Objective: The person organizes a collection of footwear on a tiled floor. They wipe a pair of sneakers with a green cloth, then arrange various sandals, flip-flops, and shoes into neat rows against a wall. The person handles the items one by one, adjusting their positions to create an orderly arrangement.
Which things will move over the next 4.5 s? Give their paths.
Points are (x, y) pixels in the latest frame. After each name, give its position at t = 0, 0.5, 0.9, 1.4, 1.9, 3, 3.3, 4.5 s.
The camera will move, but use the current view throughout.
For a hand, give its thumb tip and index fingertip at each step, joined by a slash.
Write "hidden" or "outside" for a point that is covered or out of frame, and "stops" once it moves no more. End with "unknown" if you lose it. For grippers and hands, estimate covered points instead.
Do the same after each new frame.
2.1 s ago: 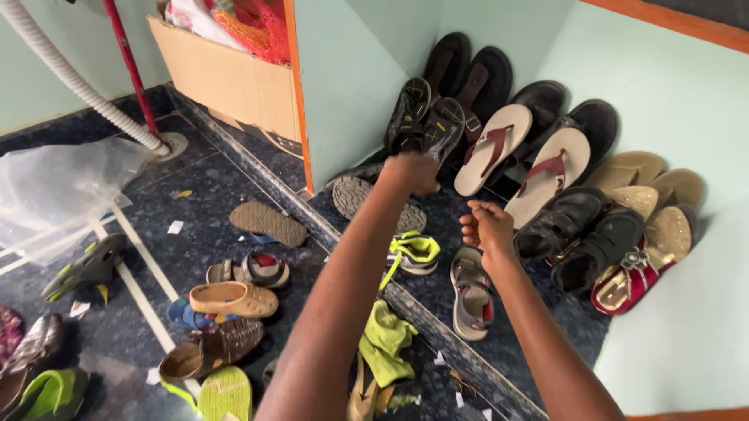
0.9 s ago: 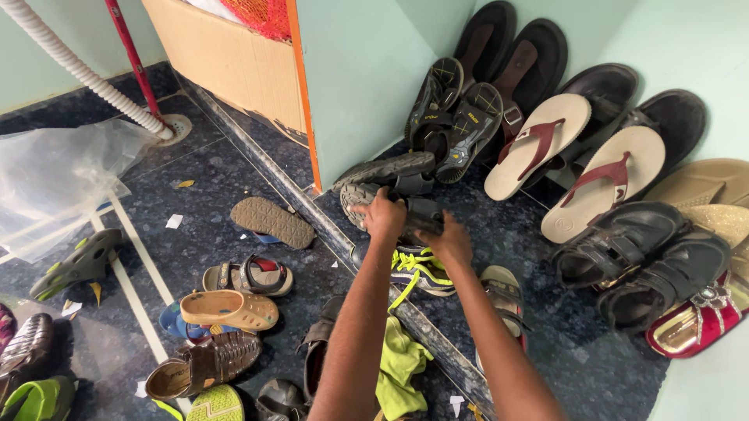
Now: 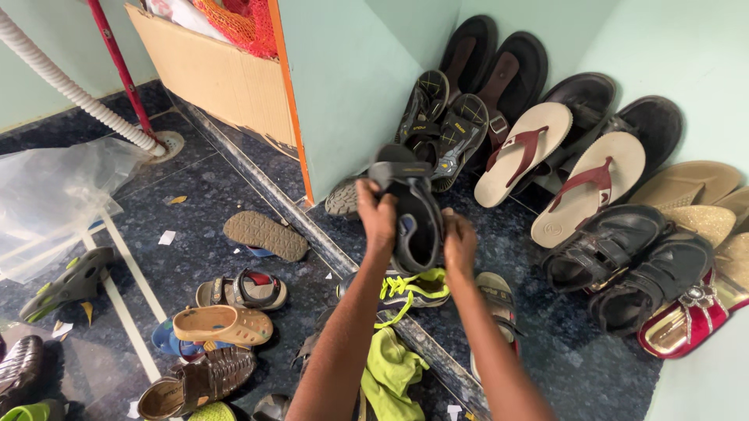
grey strap sports sandal: (411, 210) (490, 191) (538, 192) (544, 197) (550, 196) (558, 202) stops
left hand: (391, 202)/(377, 191) (467, 175)/(463, 165) (475, 236)/(467, 211) (485, 235)/(484, 215) (499, 240)/(490, 223) (512, 247)/(497, 232) (512, 247)/(496, 233) (461, 229)/(453, 208)
right hand: (450, 211)/(442, 215) (494, 217)/(489, 214) (534, 208)/(541, 212) (536, 220)/(540, 219) (518, 221)/(552, 221) (523, 234)/(561, 227) (526, 237)/(564, 231) (479, 242)/(489, 228)

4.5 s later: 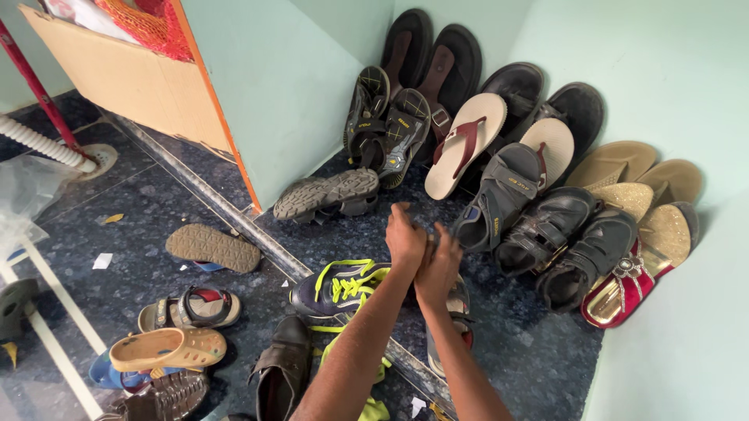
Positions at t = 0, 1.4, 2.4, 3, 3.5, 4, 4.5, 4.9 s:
grey strap sports sandal: (328, 195) (335, 203) (428, 184) (430, 181) (451, 172) stops
left hand: (415, 226)/(405, 206) (369, 212)/(354, 210) (385, 218)/(379, 209) (402, 228)/(392, 212) (418, 219)/(410, 205) (422, 219)/(414, 198) (425, 217)/(414, 197) (427, 215)/(408, 200)
right hand: (428, 239)/(438, 224) (414, 240)/(419, 241) (423, 207)/(439, 209) (418, 214)/(449, 210) (433, 215)/(455, 208) (438, 218)/(456, 210) stops

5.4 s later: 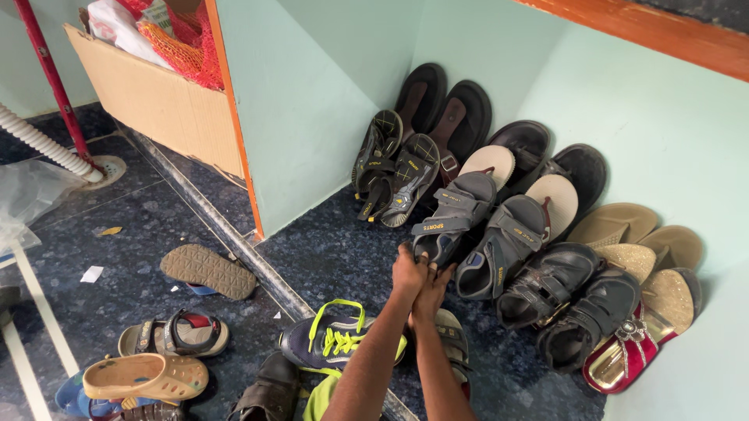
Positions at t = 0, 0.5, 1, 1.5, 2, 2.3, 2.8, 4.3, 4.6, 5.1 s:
left hand: (425, 255)/(406, 242) (423, 254)/(403, 242) (421, 255)/(410, 251) (424, 261)/(417, 256) (429, 260)/(413, 253) (429, 256)/(405, 246) (406, 250)/(388, 234) (365, 329)/(359, 308) (366, 327)/(363, 305) (365, 327)/(363, 303)
right hand: (434, 264)/(454, 262) (433, 265)/(454, 261) (434, 265)/(454, 261) (437, 265)/(450, 257) (438, 264)/(453, 261) (433, 269)/(443, 262) (385, 293)/(410, 268) (382, 311)/(384, 306) stops

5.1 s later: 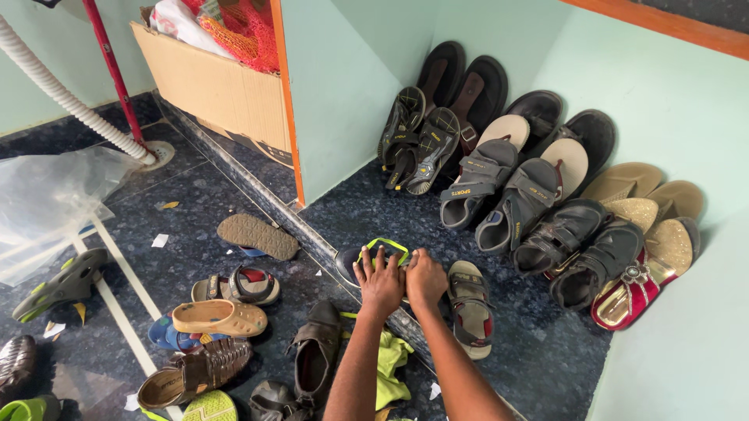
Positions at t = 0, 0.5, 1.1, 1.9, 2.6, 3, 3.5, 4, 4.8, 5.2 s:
navy sneaker with neon laces: (380, 265) (383, 263) (393, 266) (394, 267) (404, 259) (400, 256) (394, 260) (391, 271) (400, 272) (398, 274)
left hand: (402, 270)/(399, 252) (405, 267)/(403, 252) (412, 274)/(379, 252) (410, 281)/(380, 248) (419, 266)/(389, 271) (416, 267)/(395, 290) (396, 279)/(377, 280) (360, 222)/(349, 227) (401, 217)/(405, 221) (403, 219)/(404, 233)
right hand: (415, 254)/(416, 256) (413, 257)/(416, 264) (415, 278)/(427, 262) (411, 283)/(422, 273) (423, 271)/(428, 280) (418, 270)/(445, 253) (406, 271)/(425, 265) (414, 246)/(424, 252) (425, 233)/(420, 233) (432, 234)/(429, 232)

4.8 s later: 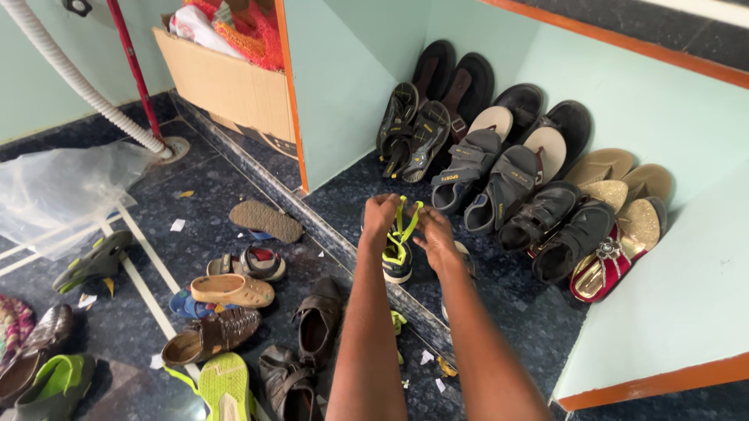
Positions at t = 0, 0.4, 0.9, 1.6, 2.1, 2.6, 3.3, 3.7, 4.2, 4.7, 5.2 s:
left hand: (397, 196)/(401, 201) (399, 197)/(400, 210) (381, 198)/(388, 201) (366, 200)/(377, 203) (393, 220)/(386, 213) (393, 227)/(391, 222) (398, 233)/(391, 221) (392, 227)/(389, 216) (387, 219)/(380, 218) (378, 219)/(375, 225) (373, 212)/(372, 221)
right hand: (418, 211)/(414, 211) (425, 212)/(422, 211) (398, 236)/(397, 240) (418, 193)/(412, 195) (400, 219)/(396, 214) (397, 225)/(388, 221) (407, 217)/(404, 219) (400, 227)/(397, 231) (394, 221)/(394, 218) (383, 229)/(383, 225) (399, 224)/(398, 225)

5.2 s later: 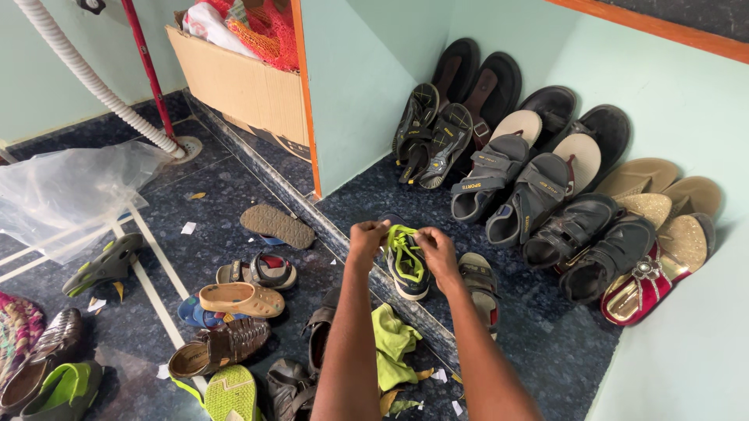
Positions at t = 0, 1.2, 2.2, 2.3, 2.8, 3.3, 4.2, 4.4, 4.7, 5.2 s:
left hand: (388, 221)/(388, 231) (364, 220)/(363, 222) (384, 220)/(397, 219) (398, 226)/(408, 225) (404, 231)/(410, 228) (388, 221)/(405, 228) (411, 242)/(413, 229) (405, 239)/(408, 235) (404, 238)/(408, 237) (401, 222)/(399, 229)
right hand: (416, 236)/(415, 236) (448, 237)/(451, 236) (425, 204)/(418, 204) (422, 207)/(413, 208) (419, 219)/(416, 225) (408, 238)/(410, 250) (418, 236)/(414, 235) (417, 239)/(413, 243) (415, 234)/(413, 242) (404, 232)/(411, 227)

